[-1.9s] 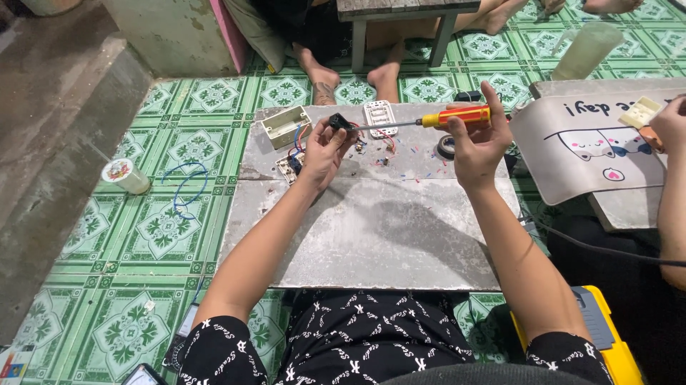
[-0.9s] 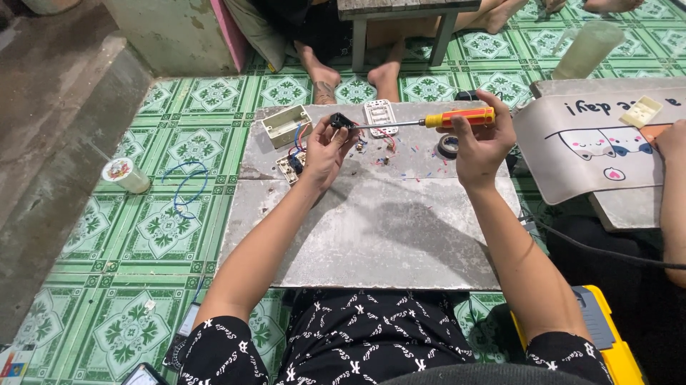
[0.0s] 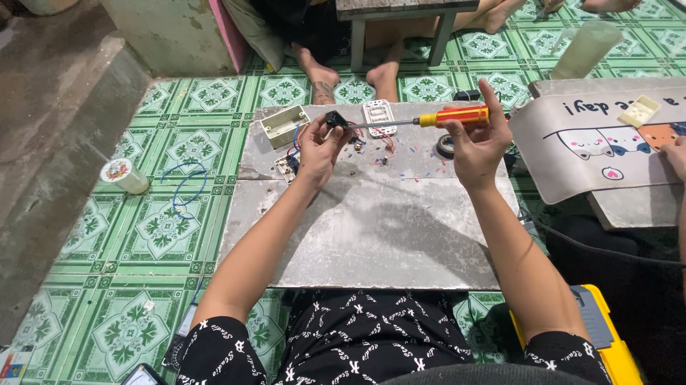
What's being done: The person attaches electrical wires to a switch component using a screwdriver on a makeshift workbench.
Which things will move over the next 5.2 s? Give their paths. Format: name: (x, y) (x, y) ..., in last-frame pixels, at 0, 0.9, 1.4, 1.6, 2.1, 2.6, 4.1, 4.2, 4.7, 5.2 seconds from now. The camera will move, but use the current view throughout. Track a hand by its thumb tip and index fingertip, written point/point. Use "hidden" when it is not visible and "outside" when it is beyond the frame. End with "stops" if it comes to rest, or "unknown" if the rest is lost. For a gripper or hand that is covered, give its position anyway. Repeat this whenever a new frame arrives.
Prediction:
small black switch module: (336, 120) (335, 121) (335, 119) (335, 119) (330, 117) (341, 119) (349, 126) stops
left hand: (339, 126)/(334, 113) (340, 127)/(334, 113) (340, 125)/(334, 111) (341, 126)/(336, 112) (334, 123)/(330, 109) (339, 125)/(340, 115) (349, 131)/(352, 123) stops
right hand: (443, 122)/(480, 79) (447, 119)/(486, 76) (443, 121)/(482, 75) (445, 122)/(484, 78) (436, 124)/(472, 82) (459, 114)/(496, 80) (453, 119)/(491, 78) (453, 120)/(493, 78) (453, 119)/(492, 78) (453, 123)/(483, 85)

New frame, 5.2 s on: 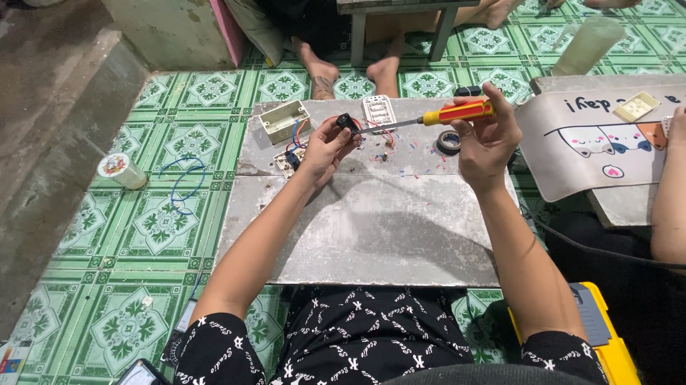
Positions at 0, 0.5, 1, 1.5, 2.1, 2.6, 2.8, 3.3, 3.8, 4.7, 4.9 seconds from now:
left hand: (348, 129)/(349, 118) (350, 129)/(350, 119) (346, 129)/(346, 119) (349, 129)/(347, 116) (346, 126)/(345, 115) (346, 128)/(345, 117) (345, 127)/(342, 118) (346, 128)/(343, 121) (343, 124)/(340, 116) (337, 123)/(335, 113) (338, 121)/(336, 112)
right hand: (455, 119)/(487, 81) (453, 119)/(483, 85) (449, 122)/(481, 83) (455, 117)/(489, 82) (464, 114)/(494, 87) (457, 117)/(490, 88) (453, 120)/(485, 89) (447, 125)/(477, 95) (449, 120)/(474, 89) (441, 127)/(460, 97) (462, 115)/(487, 89)

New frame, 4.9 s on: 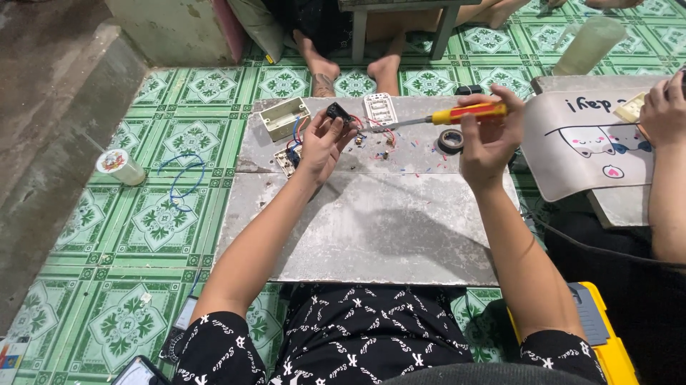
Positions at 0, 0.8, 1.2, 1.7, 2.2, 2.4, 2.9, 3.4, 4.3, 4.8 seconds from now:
yellow and red screwdriver: (443, 117) (399, 158) stops
small black switch module: (338, 112) (354, 122) (375, 148) (386, 144) (382, 146) (382, 147) (383, 151) (382, 162) (383, 154) (383, 153)
left hand: (339, 118)/(337, 109) (351, 121)/(348, 105) (373, 134)/(378, 133) (385, 154)/(389, 131) (379, 150)/(384, 135) (380, 150)/(383, 137) (380, 153)/(383, 140) (381, 157)/(386, 150) stops
right hand: (464, 113)/(489, 87) (410, 171)/(410, 154) (379, 164)/(375, 140) (390, 151)/(390, 137) (387, 155)/(386, 141) (387, 156)/(385, 143) (391, 150)/(388, 145) (390, 157)/(389, 152) (392, 150)/(391, 149) (391, 155)/(387, 156)

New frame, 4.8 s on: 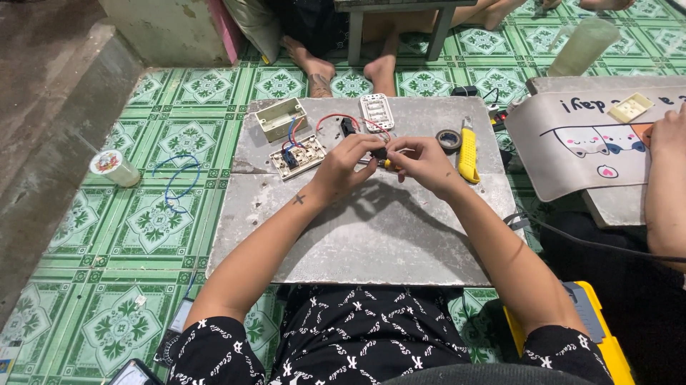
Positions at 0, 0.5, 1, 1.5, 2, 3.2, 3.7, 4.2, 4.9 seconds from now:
yellow and red screwdriver: (388, 164) (388, 164) (389, 163) (396, 145) (387, 147) stops
small black switch module: (379, 153) (380, 153) (374, 144) (313, 108) (319, 114) stops
left hand: (378, 156)/(385, 145) (379, 159)/(387, 147) (373, 150)/(380, 135) (309, 109)/(311, 97) (312, 115)/(321, 102) stops
right hand: (388, 155)/(384, 156) (386, 157)/(387, 158) (395, 165)/(393, 153) (402, 156)/(397, 140) (396, 159)/(390, 143) (392, 163)/(384, 146) (398, 160)/(389, 148) (396, 162)/(389, 144) (391, 161)/(386, 145)

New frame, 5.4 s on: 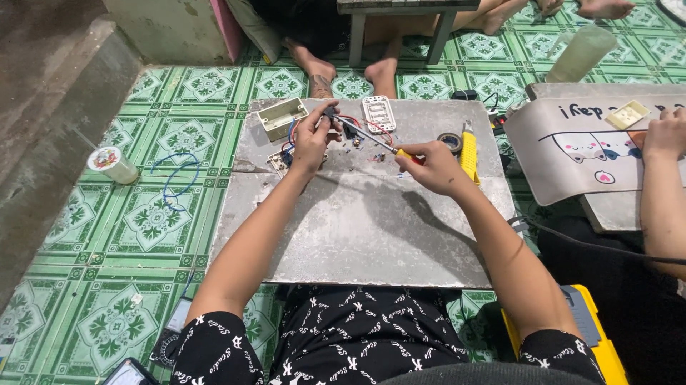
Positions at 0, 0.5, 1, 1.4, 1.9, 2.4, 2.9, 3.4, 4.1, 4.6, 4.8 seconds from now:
yellow and red screwdriver: (396, 151) (397, 152) (397, 151) (396, 150) (399, 150) (401, 169) (402, 172) (400, 168) stops
small black switch module: (329, 113) (333, 118) (332, 117) (330, 116) (332, 111) (334, 138) stops
left hand: (327, 117)/(337, 100) (332, 123)/(340, 109) (329, 121)/(338, 108) (328, 120)/(336, 107) (330, 115)/(339, 101) (333, 142)/(343, 130) stops
right hand: (398, 160)/(393, 147) (401, 158)/(395, 148) (400, 160)/(398, 147) (397, 159)/(396, 146) (404, 162)/(401, 170) (403, 178)/(414, 190) (404, 179)/(401, 182) (403, 181)/(399, 167) (402, 173)/(399, 162) stops

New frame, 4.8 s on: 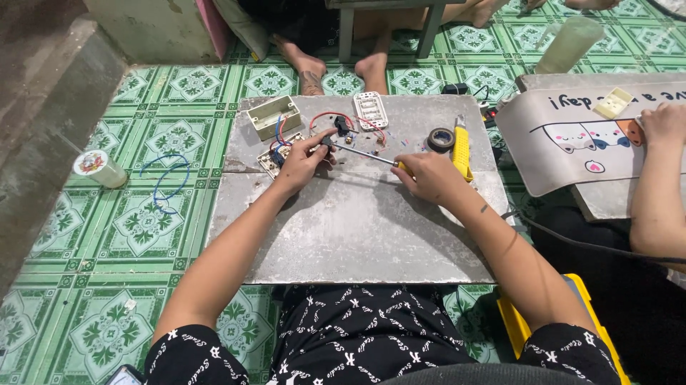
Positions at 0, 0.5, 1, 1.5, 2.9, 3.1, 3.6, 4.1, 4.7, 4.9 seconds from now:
small black switch module: (326, 142) (325, 141) (329, 144) (329, 144) (329, 145) (331, 146) (333, 146) (340, 151) (341, 168) (341, 170)
left hand: (325, 145)/(334, 129) (323, 144)/(334, 129) (327, 146)/(340, 135) (328, 148)/(340, 138) (329, 152)/(340, 140) (329, 150)/(340, 138) (331, 151)/(342, 139) (339, 157)/(347, 141) (355, 180)/(353, 160) (357, 181)/(354, 163)
right hand: (395, 171)/(394, 159) (391, 169)/(394, 151) (403, 166)/(402, 154) (401, 166)/(397, 154) (404, 166)/(395, 155) (408, 166)/(397, 155) (405, 172)/(394, 156) (405, 166)/(405, 156) (405, 175)/(405, 165) (402, 176)/(399, 161)

